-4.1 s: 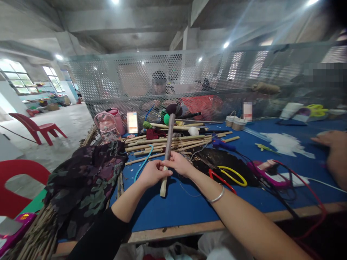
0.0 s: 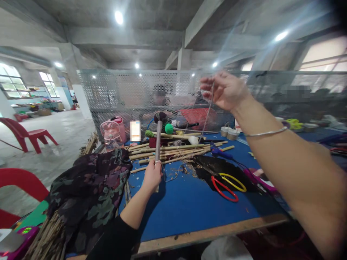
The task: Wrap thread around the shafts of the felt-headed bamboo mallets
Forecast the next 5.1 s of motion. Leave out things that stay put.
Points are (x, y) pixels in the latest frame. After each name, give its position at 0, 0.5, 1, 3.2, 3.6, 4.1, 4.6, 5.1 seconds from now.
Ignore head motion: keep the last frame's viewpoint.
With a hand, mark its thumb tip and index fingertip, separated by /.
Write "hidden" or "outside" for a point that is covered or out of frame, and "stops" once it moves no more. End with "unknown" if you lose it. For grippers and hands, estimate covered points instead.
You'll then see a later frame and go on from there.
felt-headed bamboo mallet: hidden (164, 145) (161, 144) (174, 142) (173, 146) (174, 143) (173, 146) (171, 143)
right hand: (213, 77)/(203, 86) (163, 162)/(160, 158) (187, 179)/(188, 183) (171, 162)/(168, 163) (171, 163)/(170, 164) (172, 167)/(170, 165) (172, 171)/(171, 166) (173, 173)/(171, 166)

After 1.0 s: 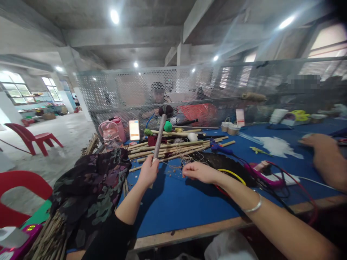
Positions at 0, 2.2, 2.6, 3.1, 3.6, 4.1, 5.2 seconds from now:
felt-headed bamboo mallet: (158, 142) (170, 139) (169, 144) (170, 141) (170, 143) (167, 141) (167, 146)
left hand: (159, 160)/(160, 160) (172, 163)/(169, 165) (174, 164)/(167, 165) (177, 172)/(170, 172) (178, 178)/(172, 176) stops
right hand: (183, 175)/(186, 180) (167, 160)/(165, 161) (167, 161)/(167, 162) (168, 165)/(167, 162) (169, 168)/(168, 164) (169, 170)/(168, 164) (170, 170)/(167, 167)

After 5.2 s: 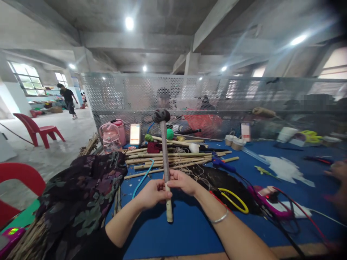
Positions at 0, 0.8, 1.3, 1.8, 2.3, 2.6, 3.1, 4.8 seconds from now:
felt-headed bamboo mallet: (165, 157) (173, 152) (176, 152) (176, 147) (171, 151) (172, 153) (171, 154) (147, 143)
left hand: (175, 194)/(168, 191) (170, 194)/(164, 189) (172, 193)/(168, 187) (171, 194)/(167, 188) (173, 195)/(167, 189) (174, 196)/(169, 190) (174, 196)/(169, 190) (145, 163)/(145, 168)

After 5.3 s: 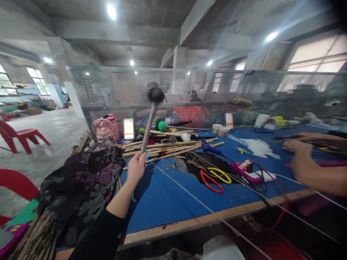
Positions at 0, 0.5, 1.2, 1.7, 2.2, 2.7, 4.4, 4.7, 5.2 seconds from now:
gray thread skein: hidden hidden hidden (178, 136) hidden hidden hidden (174, 113) (207, 92)

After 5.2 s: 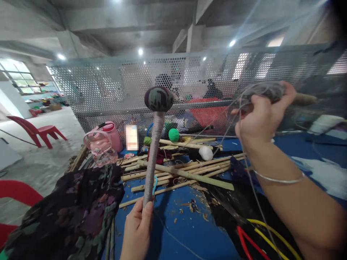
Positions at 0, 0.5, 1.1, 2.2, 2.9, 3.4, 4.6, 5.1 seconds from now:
felt-headed bamboo mallet: (153, 150) (149, 153) (153, 158) (163, 174) (170, 173) (168, 176) (179, 183) (183, 168)
gray thread skein: (262, 94) (242, 62) (188, 152) hidden hidden hidden hidden hidden
left hand: (151, 201)/(153, 200) (148, 199)/(152, 203) (150, 200)/(152, 205) (165, 215)/(169, 214) (167, 218)/(171, 217) (155, 213)/(165, 223) (182, 236)/(176, 227) (185, 239)/(178, 224)
right hand: (249, 97)/(257, 79) (226, 76)/(211, 78) (189, 158)/(187, 150) (164, 239)/(159, 203) (167, 235)/(164, 194) (163, 233)/(165, 230) (173, 230)/(171, 215) (171, 227)/(172, 212)

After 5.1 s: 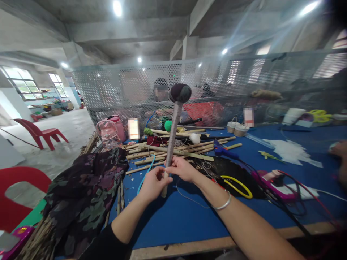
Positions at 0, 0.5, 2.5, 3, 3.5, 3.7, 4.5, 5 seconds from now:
felt-headed bamboo mallet: (172, 136) (168, 138) (167, 142) (170, 144) (169, 143) (170, 141) (173, 143) (167, 143)
right hand: (164, 170)/(165, 165) (164, 172)/(164, 167) (168, 157)/(162, 149) (167, 170)/(166, 174) (167, 169)/(168, 173) (167, 168)/(166, 168) (168, 173)/(169, 171) (167, 172)/(164, 168)

